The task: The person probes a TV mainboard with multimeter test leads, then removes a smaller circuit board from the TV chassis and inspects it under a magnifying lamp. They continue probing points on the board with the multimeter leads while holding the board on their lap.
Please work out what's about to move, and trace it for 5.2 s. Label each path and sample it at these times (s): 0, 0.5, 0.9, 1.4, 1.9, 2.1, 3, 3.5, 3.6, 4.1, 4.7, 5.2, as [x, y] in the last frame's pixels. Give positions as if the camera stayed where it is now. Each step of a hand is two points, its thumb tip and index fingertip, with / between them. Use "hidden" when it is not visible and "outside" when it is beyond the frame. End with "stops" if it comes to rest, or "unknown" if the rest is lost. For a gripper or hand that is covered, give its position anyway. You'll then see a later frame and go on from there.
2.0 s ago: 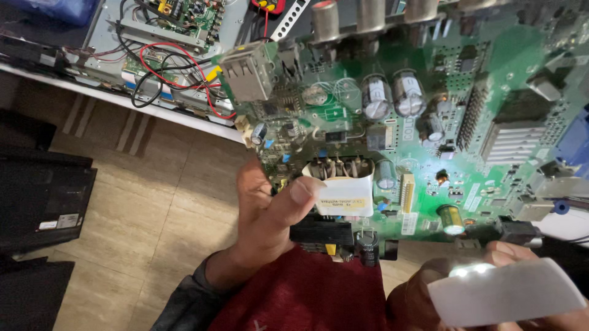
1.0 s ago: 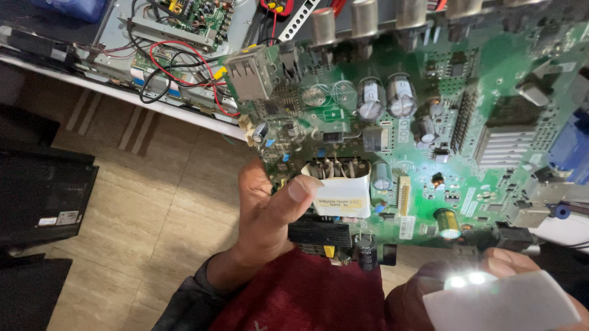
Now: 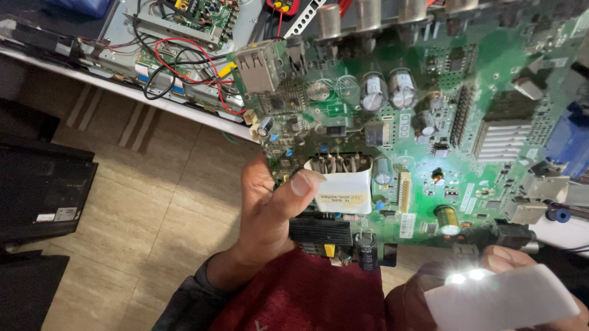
small green circuit board: [407, 133] [405, 133] [405, 132] [406, 132] [404, 132] [405, 131] [403, 125] stops
white handheld LED magnifier: [501, 298] [503, 300] [504, 299] [505, 300] [505, 304] [505, 308] [487, 258] [487, 258] [487, 259] [487, 259] [490, 260] [485, 262]
left hand: [304, 182]/[316, 176] [302, 181]/[312, 172] [301, 183]/[312, 172] [302, 181]/[313, 169] [303, 179]/[314, 163] [304, 179]/[317, 168] [308, 181]/[317, 165] [309, 172]/[321, 153] stops
right hand: [562, 308]/[569, 296] [491, 283]/[483, 261] [487, 285]/[483, 264] [486, 287]/[487, 265] [482, 288]/[486, 266] [483, 291]/[488, 268] [489, 290]/[499, 264] [488, 293]/[496, 265] [488, 292]/[496, 262] [491, 294]/[497, 264] [497, 295]/[498, 259] [491, 294]/[493, 263]

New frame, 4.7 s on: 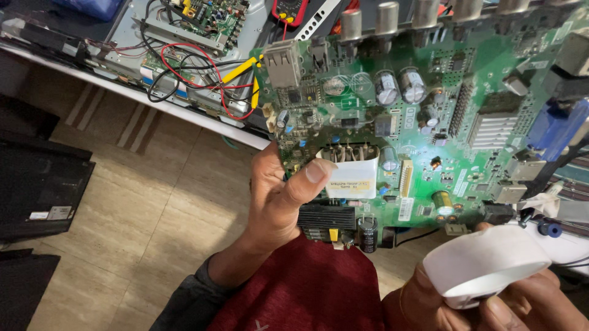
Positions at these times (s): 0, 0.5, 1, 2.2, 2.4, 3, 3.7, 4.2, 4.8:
left hand: [318, 170]/[328, 151] [316, 171]/[328, 154] [320, 164]/[335, 138] [317, 164]/[334, 138] [319, 164]/[332, 155] stops
right hand: [493, 299]/[494, 263] [487, 297]/[489, 267] [485, 294]/[490, 266] [445, 258]/[493, 260] [494, 292]/[496, 261] [496, 291]/[502, 260] [502, 293]/[499, 262] stops

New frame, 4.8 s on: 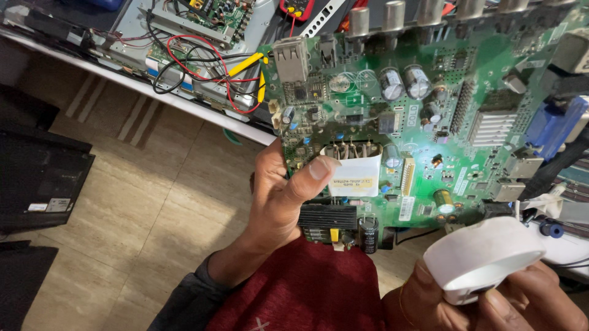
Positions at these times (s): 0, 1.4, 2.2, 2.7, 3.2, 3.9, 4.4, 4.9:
small green circuit board: [411, 125] [372, 191] [407, 172] stops
white handheld LED magnifier: [484, 259] [408, 227] [427, 218] [398, 201] [367, 192] [434, 111] [449, 112] [448, 117]
left hand: [321, 166]/[334, 153] [355, 176]/[360, 174] [419, 154]/[396, 122] [361, 181]/[362, 177] [333, 195]/[335, 195] [291, 183]/[296, 181] [260, 149]/[263, 144] [220, 122]/[223, 117]
right hand: [496, 296]/[497, 265] [401, 232]/[413, 230] [423, 217]/[434, 211] [405, 200]/[407, 195] [374, 190]/[365, 195] [434, 101]/[434, 100] [446, 112]/[470, 101] [424, 124]/[434, 120]

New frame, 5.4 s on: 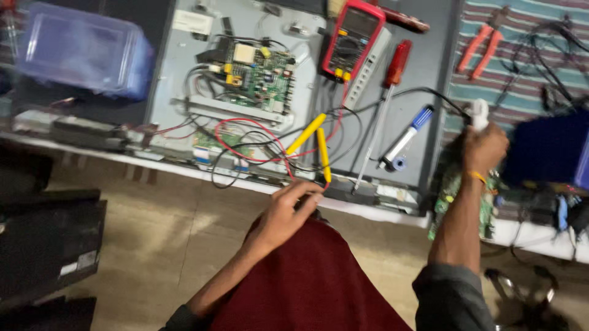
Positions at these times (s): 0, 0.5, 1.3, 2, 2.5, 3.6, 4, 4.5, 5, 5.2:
white handheld LED magnifier: [479, 120] [419, 156] [471, 233] [444, 212] [443, 216] stops
left hand: [316, 196]/[317, 189] [311, 190]/[311, 183] [402, 231]/[403, 224] [424, 209]/[430, 193] [422, 210]/[427, 196] [425, 211]/[432, 196] stops
right hand: [466, 120]/[485, 121] [425, 161]/[418, 157] [481, 235]/[467, 245] [438, 222]/[454, 217] [435, 224]/[451, 222] [436, 225]/[454, 224] stops

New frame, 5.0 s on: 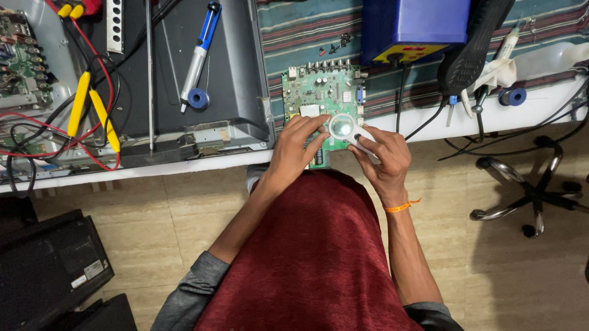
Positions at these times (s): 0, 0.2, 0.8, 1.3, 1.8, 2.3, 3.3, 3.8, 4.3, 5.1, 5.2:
white handheld LED magnifier: [354, 134] [354, 134] [355, 135] [354, 137] [348, 139] [269, 136] [169, 84] [190, 64] [202, 53] [148, 54] [148, 54]
red digital multimeter: [73, 7] [73, 7] [73, 7] [73, 7] [73, 7] [73, 7] [73, 7] [73, 7] [73, 7] outside outside
yellow test probe with black lead: [78, 104] [78, 104] [78, 104] [78, 104] [78, 104] [78, 104] [78, 104] [78, 104] [88, 91] [107, 135] [109, 134]
yellow test probe with red lead: [105, 120] [105, 120] [105, 120] [105, 120] [105, 120] [105, 120] [105, 120] [105, 120] [105, 120] [178, 122] [180, 122]
left hand: [328, 136]/[329, 116] [328, 136]/[329, 116] [329, 137]/[329, 116] [328, 136]/[329, 116] [323, 139]/[324, 119] [273, 155]/[266, 139] [63, 138]/[53, 127] [179, 109]/[172, 86] [166, 94]/[156, 84] [192, 130]/[200, 115] [193, 129]/[201, 117]
right hand: [349, 148]/[361, 140] [348, 148]/[360, 140] [349, 148]/[361, 141] [348, 148]/[360, 141] [346, 151]/[360, 142] [295, 141]/[304, 129] [227, 95]/[244, 83] [236, 79]/[255, 65] [246, 69]/[262, 57] outside outside

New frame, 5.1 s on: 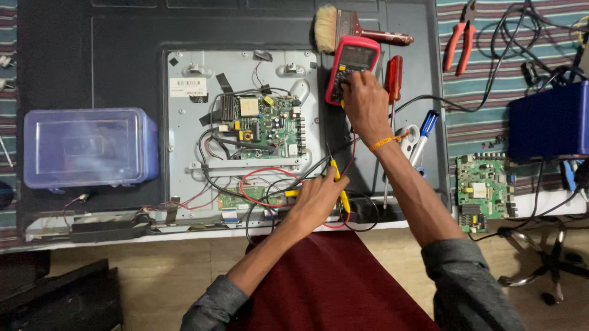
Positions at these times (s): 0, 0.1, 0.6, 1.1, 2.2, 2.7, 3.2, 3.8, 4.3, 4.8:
small green circuit board: [484, 190] [484, 190] [484, 190] [484, 190] [484, 190] [466, 184] [470, 189] [381, 179] [365, 185] [365, 185]
red digital multimeter: [352, 71] [353, 70] [355, 68] [356, 66] [352, 85] [352, 85] [352, 85] [352, 85] [352, 85] hidden
yellow test probe with black lead: [294, 193] [294, 193] [292, 195] [292, 196] [325, 210] [352, 216] [332, 233] [329, 242] [348, 261] [415, 266]
yellow test probe with red lead: [341, 187] [341, 186] [339, 188] [340, 188] [326, 195] [350, 199] [330, 215] [326, 223] [343, 241] [417, 247]
left hand: [330, 192]/[340, 180] [330, 191]/[340, 182] [329, 194]/[340, 185] [332, 194]/[339, 184] [321, 216]/[322, 199] [334, 209]/[333, 204] [319, 220]/[318, 218] [320, 227]/[315, 226] [339, 256]/[339, 245] [392, 265]/[399, 240]
right hand: [343, 84]/[351, 81] [343, 80]/[356, 82] [346, 86]/[343, 73] [345, 80]/[350, 79] [392, 111]/[404, 98] [435, 197]/[465, 191] [449, 197]/[463, 189] [358, 199]/[370, 181] [380, 209]/[381, 198] [400, 216]/[415, 212]

